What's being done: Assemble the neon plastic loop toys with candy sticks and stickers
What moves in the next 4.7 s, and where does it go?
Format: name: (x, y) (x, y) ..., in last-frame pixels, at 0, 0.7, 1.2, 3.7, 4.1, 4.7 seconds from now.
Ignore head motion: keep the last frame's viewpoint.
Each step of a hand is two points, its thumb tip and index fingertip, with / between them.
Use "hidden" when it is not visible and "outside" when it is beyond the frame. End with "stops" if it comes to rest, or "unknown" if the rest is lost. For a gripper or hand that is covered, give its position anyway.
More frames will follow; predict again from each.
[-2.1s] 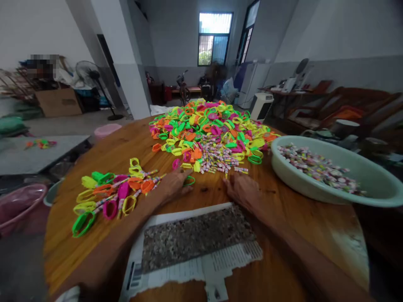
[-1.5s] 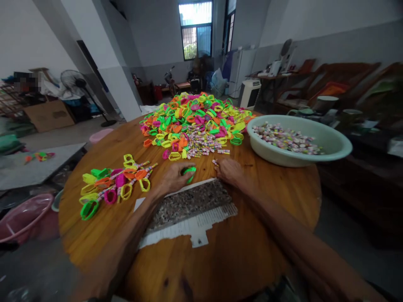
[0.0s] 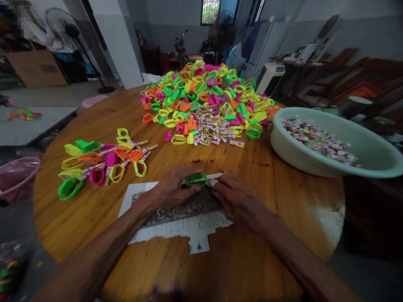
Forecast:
pale green plastic bucket: hidden hidden hidden (7, 257) outside outside
bunch of loop toys with candy sticks: (102, 163) (102, 163) (102, 163) (93, 171) (73, 185) (35, 210)
right hand: (218, 192)/(213, 195) (220, 198)/(214, 197) (211, 197)/(211, 203) (101, 167)/(114, 153) unknown

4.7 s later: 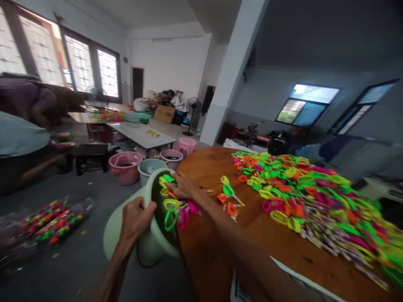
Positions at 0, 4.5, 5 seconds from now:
pale green plastic bucket: (146, 220) outside hidden
left hand: (153, 202)/(144, 211) (248, 229)/(230, 208) unknown
right hand: (167, 183)/(172, 174) (391, 287)/(384, 281) (385, 284)/(378, 276)

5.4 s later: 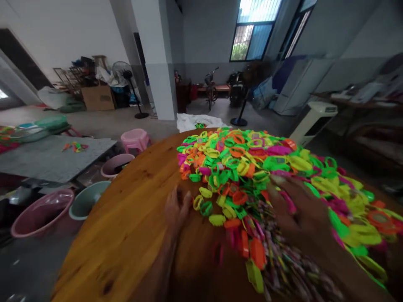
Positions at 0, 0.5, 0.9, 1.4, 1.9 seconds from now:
bunch of neon plastic loops: (211, 158) (195, 155) (198, 158) (191, 177) (191, 230)
right hand: (268, 197)/(264, 179) (184, 133)/(192, 130) (182, 141)/(189, 138) (181, 159)/(186, 152) unknown

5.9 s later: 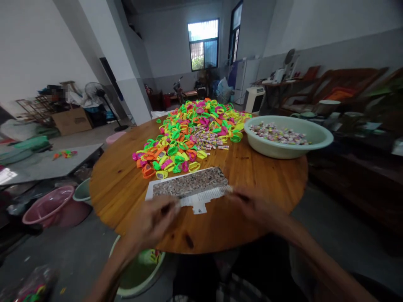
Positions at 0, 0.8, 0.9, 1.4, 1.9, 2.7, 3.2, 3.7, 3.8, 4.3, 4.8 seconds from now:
yellow plastic loop toy: hidden (202, 154) (202, 154) (204, 153) (201, 162) (186, 170) (185, 173) (184, 173) (184, 172) (187, 173) (177, 173)
pink wrapped candy stick: (228, 190) (221, 160) (223, 162) (225, 165) (216, 169) (200, 175) (198, 174) (198, 175) (199, 175) (199, 178) (193, 178)
left hand: (177, 209)/(179, 208) (197, 155)/(199, 157) (198, 155)/(199, 157) (206, 157)/(200, 157) (205, 159)/(201, 157) (187, 174)/(191, 166) (187, 175)/(191, 170) (186, 175)/(191, 168) (186, 175)/(191, 167) (187, 175)/(191, 169) (177, 176)/(180, 169)
right hand: (231, 199)/(230, 204) (223, 162)/(222, 164) (225, 164)/(224, 166) (229, 167)/(228, 167) unknown

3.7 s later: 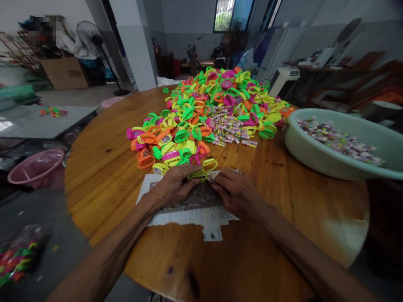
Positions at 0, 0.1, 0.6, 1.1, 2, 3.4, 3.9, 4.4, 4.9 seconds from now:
yellow plastic loop toy: (196, 175) (197, 175) (200, 176) (187, 176) (108, 190) stops
pink wrapped candy stick: (212, 177) (213, 176) (211, 179) (206, 181) (127, 187) stops
yellow plastic loop toy: (210, 164) (210, 164) (210, 164) (210, 164) (210, 163) (199, 168) (194, 175) stops
pink wrapped candy stick: hidden hidden hidden hidden (221, 142) (212, 175) (208, 174) (209, 175) (208, 180)
left hand: (198, 179)/(208, 169) (198, 179)/(207, 169) (199, 179)/(206, 170) (186, 180)/(191, 169) (210, 174)/(212, 161) (204, 170)/(199, 161) (190, 180)/(199, 171) (190, 180)/(203, 171) (196, 180)/(202, 173)
right hand: (214, 184)/(213, 186) (214, 184)/(213, 186) (217, 190)/(215, 190) (212, 178)/(214, 182) (224, 149)/(223, 148) (219, 183)/(220, 186) (212, 180)/(213, 186) (212, 182)/(209, 184) (215, 187)/(209, 189)

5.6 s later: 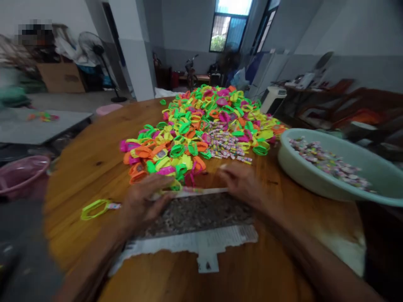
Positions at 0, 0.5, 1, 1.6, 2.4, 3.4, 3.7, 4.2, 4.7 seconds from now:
yellow plastic loop toy: (169, 185) (88, 193) (97, 194) (97, 194) (97, 194) (97, 194) (97, 194) (97, 194) hidden
pink wrapped candy stick: (192, 190) (115, 183) (119, 182) (119, 182) (119, 182) (119, 182) (119, 182) (119, 182) hidden
yellow plastic loop toy: hidden hidden (159, 182) (175, 198) (179, 196) (173, 198) (171, 200) (172, 200) (115, 191)
pink wrapped candy stick: hidden (243, 158) (226, 172) (195, 196) (193, 197) (186, 197) (186, 200) (186, 203) (135, 197)
left hand: (168, 194)/(174, 180) (110, 184)/(109, 176) (161, 190)/(159, 185) (173, 209)/(185, 200) (179, 202)/(186, 186) (174, 204)/(180, 195) (173, 205)/(179, 195) (174, 205)/(180, 195) (117, 199)/(124, 190)
right hand: (224, 177)/(223, 177) (244, 165)/(245, 166) unknown

